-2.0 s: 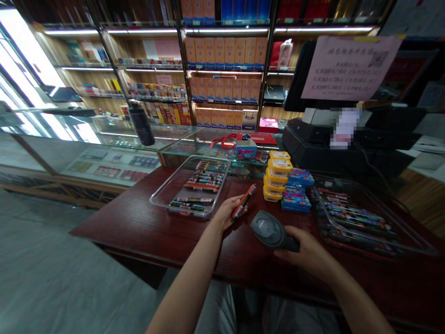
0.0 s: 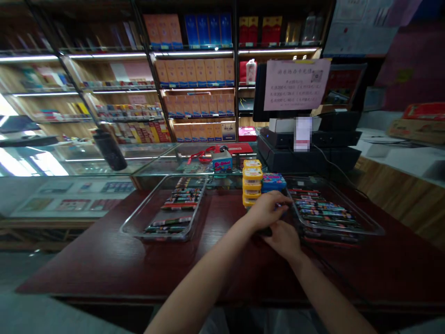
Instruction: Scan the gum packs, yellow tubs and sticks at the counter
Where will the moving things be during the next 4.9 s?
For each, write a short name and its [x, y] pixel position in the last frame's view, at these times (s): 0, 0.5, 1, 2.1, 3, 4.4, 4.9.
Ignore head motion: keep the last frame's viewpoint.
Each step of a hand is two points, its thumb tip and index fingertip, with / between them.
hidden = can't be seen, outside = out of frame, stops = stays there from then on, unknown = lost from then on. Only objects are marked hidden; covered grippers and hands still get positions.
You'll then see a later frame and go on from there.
dark gray handheld barcode scanner: [263, 231] [256, 224] [256, 223] [252, 231] [251, 245] [259, 228] [256, 221]
red and black wrapped stick: [172, 220] [172, 220] hidden [220, 217] [222, 219] [278, 199] hidden
left hand: [287, 208]/[296, 204] [175, 221]/[180, 216] [175, 212]/[179, 207] [222, 211]/[228, 210] [225, 212]/[229, 209] [275, 210]/[275, 198] [328, 220]/[341, 218]
right hand: [263, 231]/[262, 220] [262, 233]/[262, 222] [262, 233]/[262, 222] [255, 246]/[256, 233] [252, 266]/[248, 248] [263, 232]/[262, 220] unknown

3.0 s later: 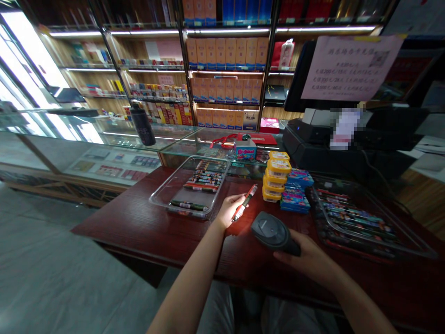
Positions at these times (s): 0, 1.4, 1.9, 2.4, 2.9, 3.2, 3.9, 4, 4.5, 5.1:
dark gray handheld barcode scanner: [273, 233] [278, 219] [275, 212] [273, 205] [276, 215] [276, 215] [276, 216] [276, 217] [281, 225] [288, 235]
red and black wrapped stick: [244, 203] [312, 193] hidden hidden hidden hidden hidden hidden hidden hidden
red and black wrapped stick: [200, 188] [200, 188] [200, 188] [200, 188] [209, 183] [216, 180] [232, 170] [242, 190] [244, 209] [248, 210]
left hand: [246, 197]/[249, 196] [306, 204]/[306, 191] [363, 225]/[379, 226] [343, 211]/[352, 211] [217, 180]/[219, 179] [201, 192]/[203, 187] [233, 172]/[234, 169] [246, 183]/[247, 187] [249, 198]/[248, 207] [255, 201]/[253, 209]
right hand: [274, 253]/[269, 235] [282, 224]/[282, 212] unknown

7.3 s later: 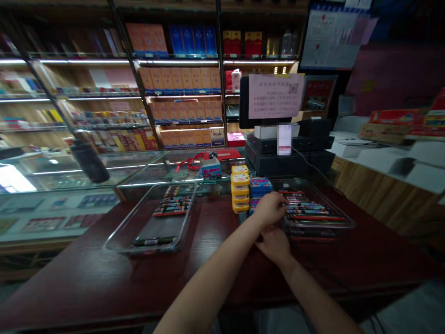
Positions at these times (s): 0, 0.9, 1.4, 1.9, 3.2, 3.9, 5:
dark gray handheld barcode scanner: [243, 220] [248, 230] [248, 230] [249, 229] [235, 251] [244, 229] [246, 229]
dark wrapped stick with white label: hidden hidden [162, 196] [222, 221] [211, 223] [212, 224] [228, 216]
left hand: [287, 208]/[290, 207] [169, 220]/[174, 214] [165, 211]/[164, 206] [222, 227]/[218, 226] [209, 226]/[214, 219] [208, 225]/[215, 222] [224, 224]/[226, 216]
right hand: [256, 239]/[256, 230] [256, 239]/[254, 228] [256, 239]/[255, 227] [256, 239]/[255, 227] [236, 273]/[237, 258] [242, 246]/[247, 240] [256, 239]/[253, 226]

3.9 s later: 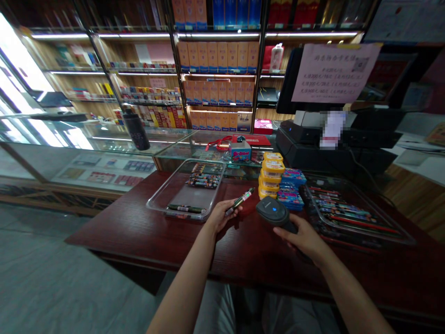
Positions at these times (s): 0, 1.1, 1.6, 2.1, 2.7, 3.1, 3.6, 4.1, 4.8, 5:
dark gray handheld barcode scanner: [275, 212] [271, 214] [269, 205] [271, 207] [272, 215] [272, 217] [272, 216] [273, 215] [281, 216] [283, 217]
dark wrapped stick with white label: [238, 202] [258, 197] [335, 196] hidden hidden hidden hidden hidden hidden hidden
dark wrapped stick with white label: hidden hidden hidden hidden hidden hidden [212, 164] [246, 208] stops
left hand: [235, 202]/[241, 201] [254, 204]/[255, 197] [337, 200]/[337, 197] [340, 203]/[348, 200] [223, 173]/[227, 171] [201, 191]/[204, 185] [209, 170]/[209, 165] [252, 206]/[249, 206] stops
right hand: [273, 228]/[276, 224] [280, 226]/[279, 213] [282, 222]/[281, 213] [284, 219]/[280, 210] [281, 226]/[279, 214] [281, 226]/[280, 215] [281, 226]/[279, 215] [281, 226]/[279, 214] [281, 231]/[279, 221] [283, 232]/[280, 223]

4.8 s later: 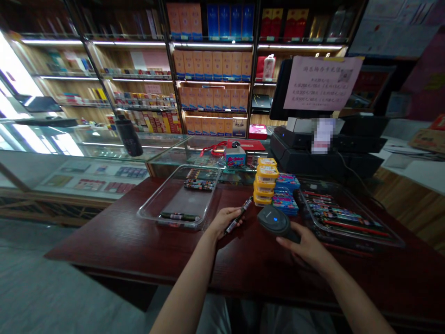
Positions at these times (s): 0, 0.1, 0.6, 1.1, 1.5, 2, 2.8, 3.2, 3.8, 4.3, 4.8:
dark gray handheld barcode scanner: [276, 223] [278, 224] [277, 224] [269, 223] [265, 220] [263, 211] [264, 211] [267, 222] stops
dark wrapped stick with white label: [239, 214] [240, 215] [239, 216] [237, 214] [238, 210] [318, 201] hidden hidden hidden hidden hidden
dark wrapped stick with red tip: hidden hidden hidden hidden hidden hidden hidden hidden hidden [200, 174] [239, 202]
left hand: [243, 211]/[246, 212] [244, 212]/[246, 211] [243, 212]/[245, 215] [241, 209]/[244, 212] [241, 207]/[244, 205] [317, 208]/[318, 195] [328, 202]/[334, 202] [264, 186]/[267, 186] [198, 193]/[200, 186] [199, 181]/[196, 178] [238, 208]/[238, 204]
right hand: [276, 238]/[275, 228] [278, 239]/[276, 230] [279, 240]/[276, 229] [272, 237]/[274, 224] [274, 234]/[273, 218] [274, 231]/[274, 220] stops

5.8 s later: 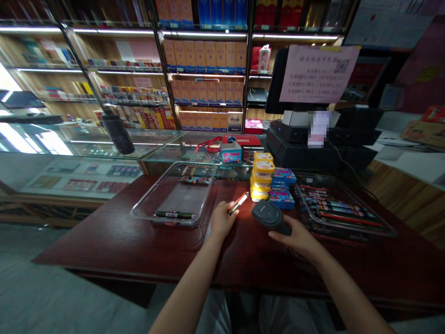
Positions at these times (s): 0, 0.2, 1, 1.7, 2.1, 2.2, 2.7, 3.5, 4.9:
dark gray handheld barcode scanner: [269, 216] [269, 217] [263, 214] [261, 202] [261, 203] [261, 203] [265, 216] [266, 217] [269, 217]
dark wrapped stick with red tip: [238, 204] [237, 204] [241, 196] [330, 189] hidden hidden hidden hidden hidden
left hand: [237, 211]/[238, 206] [237, 211]/[238, 205] [242, 204]/[240, 197] [320, 190]/[328, 187] [317, 195]/[327, 197] [317, 194]/[326, 196] [292, 181]/[299, 180] unknown
right hand: [269, 233]/[268, 221] [269, 233]/[267, 221] [273, 224]/[271, 212] [274, 221]/[273, 215] unknown

